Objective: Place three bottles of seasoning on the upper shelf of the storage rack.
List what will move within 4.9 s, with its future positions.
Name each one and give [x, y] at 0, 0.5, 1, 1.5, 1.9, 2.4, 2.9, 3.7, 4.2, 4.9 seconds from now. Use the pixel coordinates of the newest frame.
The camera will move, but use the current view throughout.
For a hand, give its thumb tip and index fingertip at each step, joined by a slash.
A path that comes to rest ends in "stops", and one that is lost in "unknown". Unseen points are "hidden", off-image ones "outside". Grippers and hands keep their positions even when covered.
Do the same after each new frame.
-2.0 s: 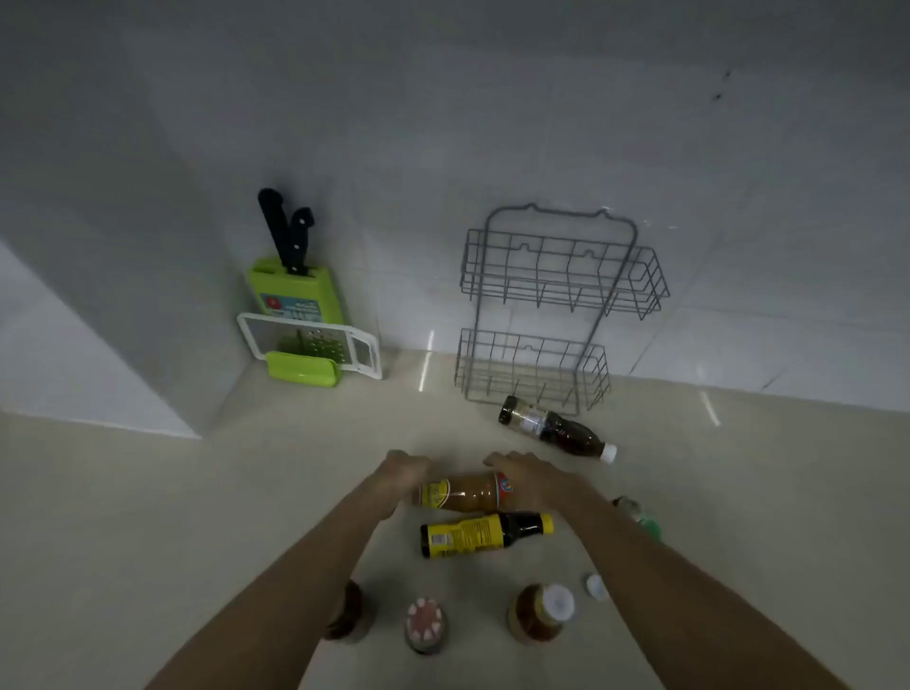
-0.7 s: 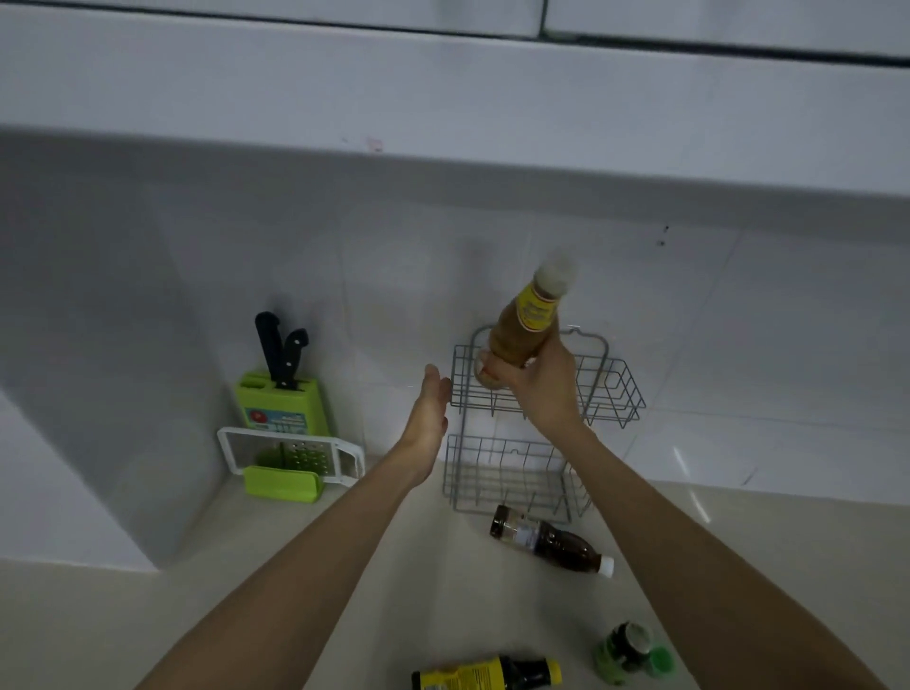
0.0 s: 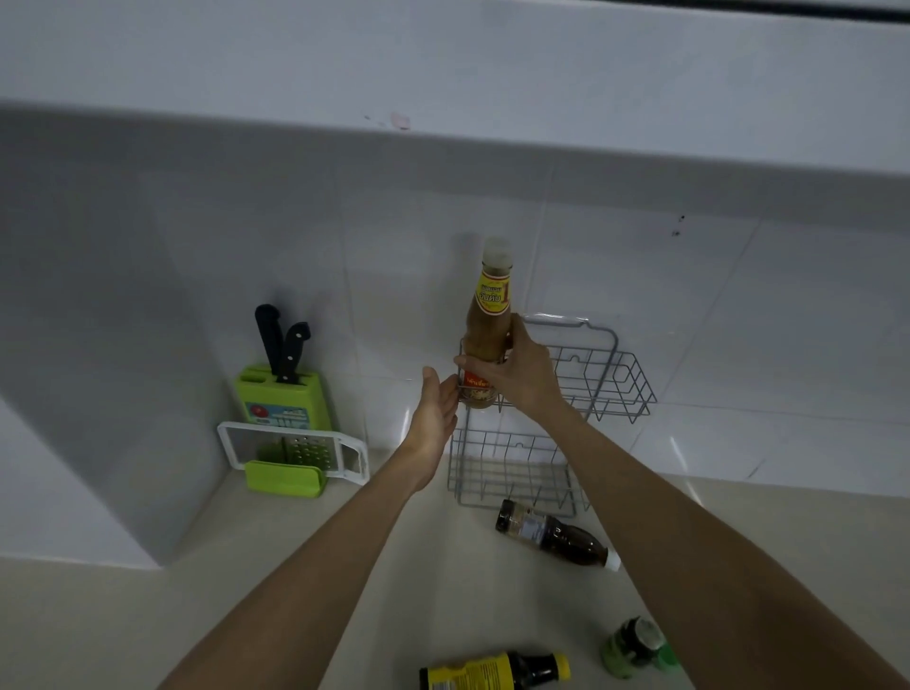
dark fish sauce bottle with white cap: [556, 536] [556, 536] [549, 533] [548, 523] [559, 522] [617, 353] [541, 346] [531, 343] stops
Maggi bottle with yellow cap and label: [491, 673] [491, 673] [491, 673] [491, 673] [491, 673] [491, 673] [491, 673] [491, 673] [487, 683] [495, 637]
left hand: [428, 370]/[455, 377] [456, 446]/[448, 439] [499, 523]/[493, 503] [500, 520]/[492, 500] [483, 510]/[477, 490] [491, 390]/[448, 354] [507, 387]/[472, 347] [495, 413]/[461, 355] [461, 566]/[437, 528] [439, 556]/[421, 522]
right hand: [458, 358]/[491, 326] [550, 437]/[548, 434] [579, 577]/[579, 529] [580, 546]/[586, 519] [550, 501]/[566, 495] [658, 284]/[686, 315] [537, 292]/[566, 300] [521, 358]/[554, 318] outside/[542, 658] [521, 589]/[520, 572]

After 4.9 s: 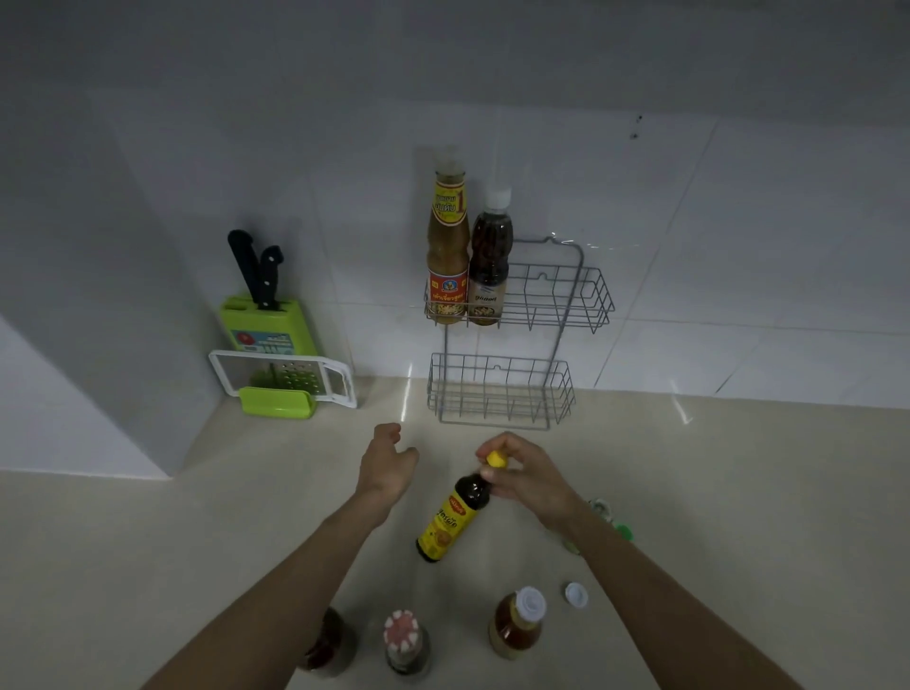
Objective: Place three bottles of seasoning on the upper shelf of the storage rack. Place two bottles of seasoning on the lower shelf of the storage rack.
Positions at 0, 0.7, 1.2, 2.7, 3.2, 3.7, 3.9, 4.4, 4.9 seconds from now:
Maggi bottle with yellow cap and label: [458, 512] [550, 238] [527, 265] stops
red sauce bottle with gold cap: [327, 642] [327, 642] [327, 642] [327, 642] [289, 673] [273, 619] [278, 578] [344, 525] [333, 521]
left hand: [411, 452]/[396, 427] [474, 306]/[444, 260] [479, 312]/[451, 257] [362, 399]/[376, 371] [322, 668]/[329, 603] [331, 554]/[308, 567] [334, 530]/[321, 522] [402, 502]/[393, 487] [396, 485]/[387, 476]
right hand: [483, 476]/[483, 462] [575, 193]/[574, 164] [535, 220]/[536, 195] [471, 398]/[476, 356] [275, 658]/[274, 596] [291, 535]/[245, 525] [299, 478]/[240, 472] [360, 453]/[390, 419] [353, 427]/[374, 391]

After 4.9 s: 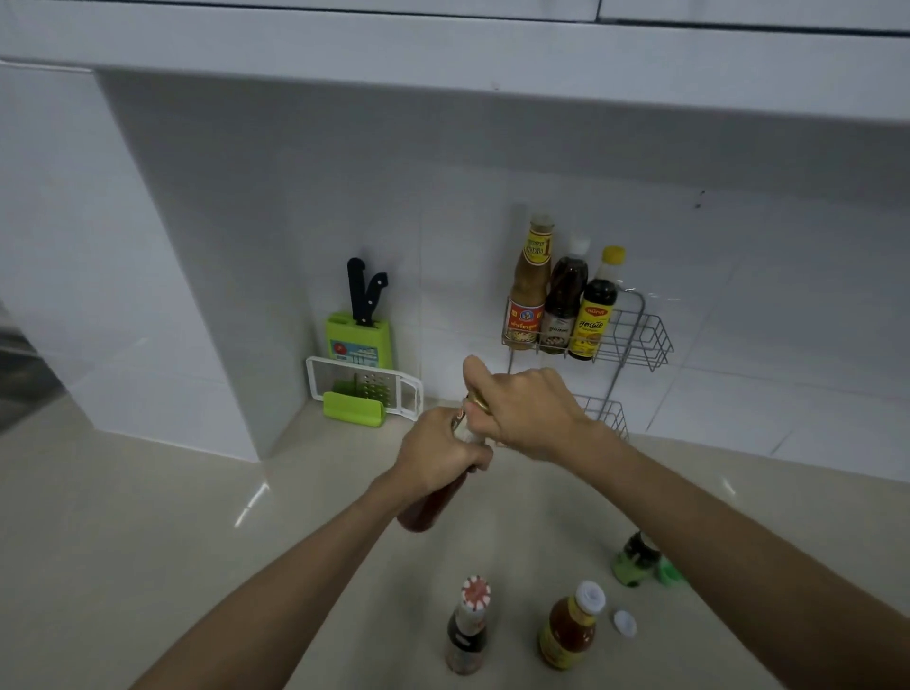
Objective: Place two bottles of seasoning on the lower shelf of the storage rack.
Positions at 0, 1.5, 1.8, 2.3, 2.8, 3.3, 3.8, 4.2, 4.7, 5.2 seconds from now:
red sauce bottle with gold cap: [441, 477] [531, 370] [524, 374] [512, 379] stops
dark oyster sauce bottle with red-and-white cap: [468, 626] [468, 626] [468, 626] [468, 626] [468, 626] [468, 626] [472, 604] [473, 511] [465, 508] [459, 514]
left hand: [484, 465]/[478, 455] [501, 435]/[486, 397] [500, 439]/[492, 406] [497, 441]/[502, 402] [490, 453]/[486, 414] [426, 585]/[474, 536] [506, 619]/[496, 601] [515, 502]/[504, 507] [508, 506]/[501, 509] [501, 514]/[492, 516]
right hand: [465, 402]/[480, 379] [514, 391]/[533, 375] [511, 391]/[524, 383] [500, 389]/[517, 376] [519, 403]/[532, 383] [501, 473]/[486, 463] [471, 573]/[469, 549] [509, 433]/[482, 419] [494, 422]/[518, 423] [480, 437]/[516, 439]

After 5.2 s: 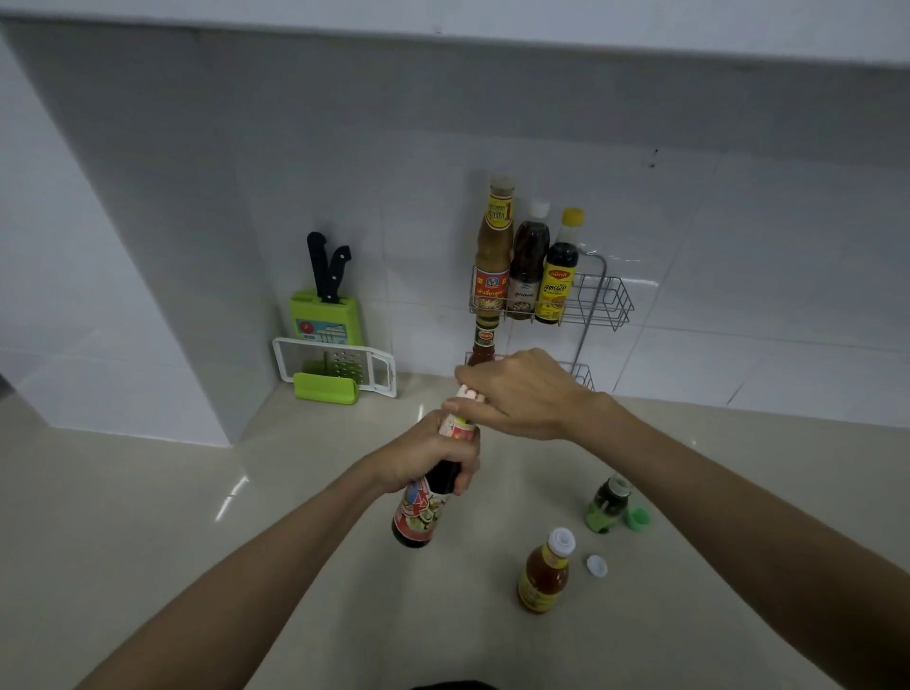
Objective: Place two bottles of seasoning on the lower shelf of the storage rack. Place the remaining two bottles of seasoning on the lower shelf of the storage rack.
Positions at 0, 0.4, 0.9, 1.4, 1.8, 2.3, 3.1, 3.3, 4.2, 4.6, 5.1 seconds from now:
dark oyster sauce bottle with red-and-white cap: [434, 477] [447, 453] [495, 394] [537, 364] [518, 364] [509, 370] stops
orange chili sauce bottle with yellow label: [545, 572] [545, 572] [545, 572] [545, 572] [545, 572] [545, 572] [545, 572] [545, 572] [547, 565] [528, 520] [523, 499]
white bottle cap: [597, 565] [597, 565] [597, 565] [597, 565] [597, 565] [597, 565] [597, 565] [597, 565] [566, 486] [548, 442] [553, 410]
left hand: [472, 471]/[464, 473] [489, 415]/[483, 428] [503, 471]/[491, 437] [479, 404]/[474, 364] [490, 391]/[484, 347] [484, 387]/[480, 347] [492, 383]/[480, 350] [487, 391]/[481, 358] [577, 595]/[565, 565] [559, 506]/[553, 498] [549, 490]/[564, 488]
right hand: [447, 396]/[483, 397] [452, 367]/[473, 384] [485, 319]/[495, 328] [519, 372]/[532, 360] [506, 372]/[517, 359] [500, 373]/[512, 361] [511, 379]/[521, 357] [526, 377]/[532, 351] [586, 568]/[582, 554] [553, 439]/[540, 428] [554, 410]/[545, 402]

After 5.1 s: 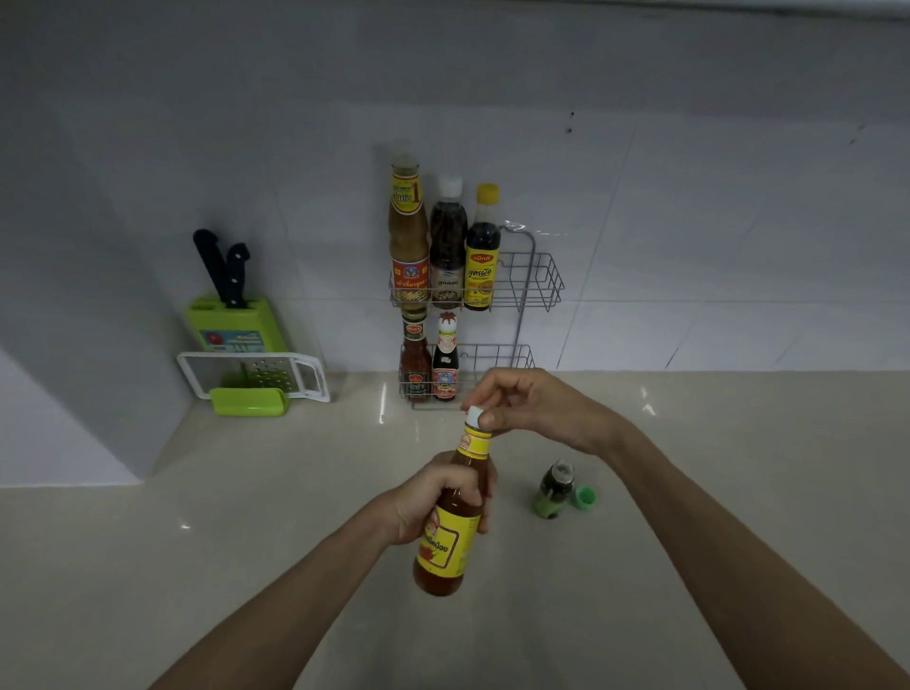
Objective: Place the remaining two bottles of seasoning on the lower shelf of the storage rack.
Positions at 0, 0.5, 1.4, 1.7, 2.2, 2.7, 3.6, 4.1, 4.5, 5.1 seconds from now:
orange chili sauce bottle with yellow label: [454, 515] [431, 518] [472, 441] [490, 402] [481, 351] [472, 363] stops
small dark bottle with green label: [555, 489] [555, 489] [555, 489] [555, 489] [555, 489] [555, 489] [555, 489] [544, 476] [512, 469] [492, 478]
green bottle cap: [584, 498] [584, 498] [584, 498] [584, 498] [584, 498] [584, 498] [584, 498] [582, 456] [543, 445] [526, 441]
white bottle cap: [476, 417] [482, 394] [492, 354] [519, 347] [490, 329] [476, 328] stops
left hand: [477, 507]/[494, 500] [469, 520]/[475, 511] [483, 507]/[478, 469] [473, 466]/[466, 404] [466, 400]/[446, 347] [467, 408]/[445, 353] [517, 482]/[517, 432] [558, 484]/[554, 468] [533, 478]/[536, 452] [517, 482]/[520, 458]
right hand: [477, 418]/[468, 409] [468, 420]/[491, 435] [465, 362]/[486, 376] [485, 378]/[499, 375] [468, 350]/[481, 342] [457, 353]/[472, 341] [597, 495]/[576, 465] [579, 471]/[571, 441] [547, 456]/[526, 432] [527, 455]/[515, 433]

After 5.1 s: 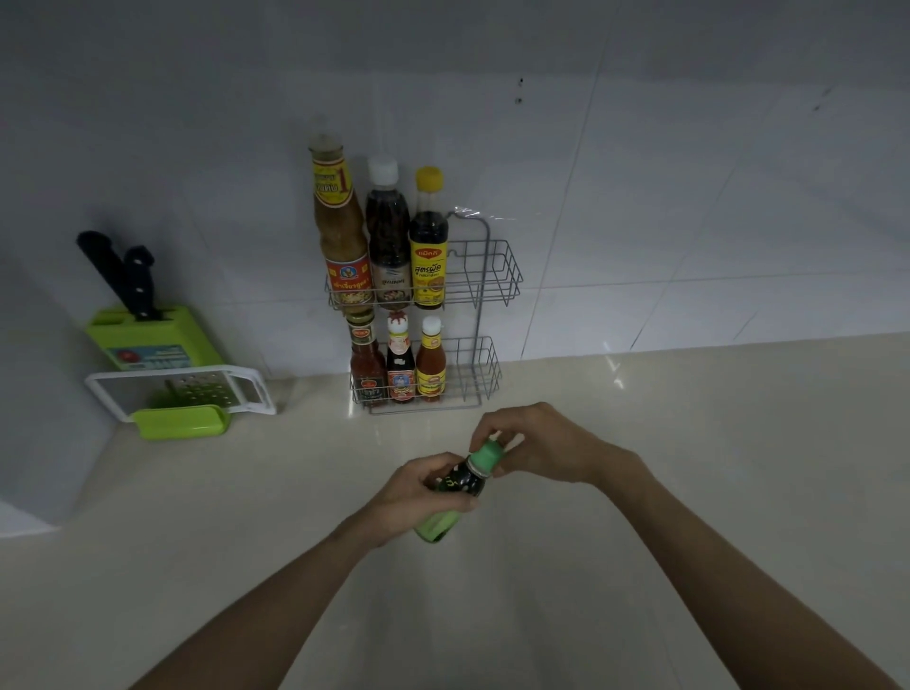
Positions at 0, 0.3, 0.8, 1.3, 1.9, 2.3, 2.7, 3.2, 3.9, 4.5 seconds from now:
small dark bottle with green label: [454, 498] [451, 509] [461, 500] [456, 503] [457, 510] [459, 461] [466, 432] [470, 356] [458, 370] [458, 368]
green bottle cap: [488, 457] [485, 458] [492, 460] [493, 478] [498, 464] [486, 439] [476, 384] [472, 341] [460, 348] [461, 347]
left hand: [480, 503]/[483, 474] [479, 516]/[486, 486] [487, 505]/[491, 469] [482, 515]/[487, 476] [481, 520]/[490, 481] [490, 486]/[471, 445] [486, 482]/[463, 459] [452, 387]/[431, 352] [444, 395]/[433, 354] [416, 406]/[420, 366]
right hand: [490, 473]/[475, 449] [483, 473]/[487, 452] [478, 439]/[483, 431] [479, 463]/[510, 462] [474, 469]/[497, 456] [477, 420]/[486, 430] [456, 406]/[470, 385] [464, 366]/[469, 343] [459, 377]/[463, 358] [464, 385]/[467, 358]

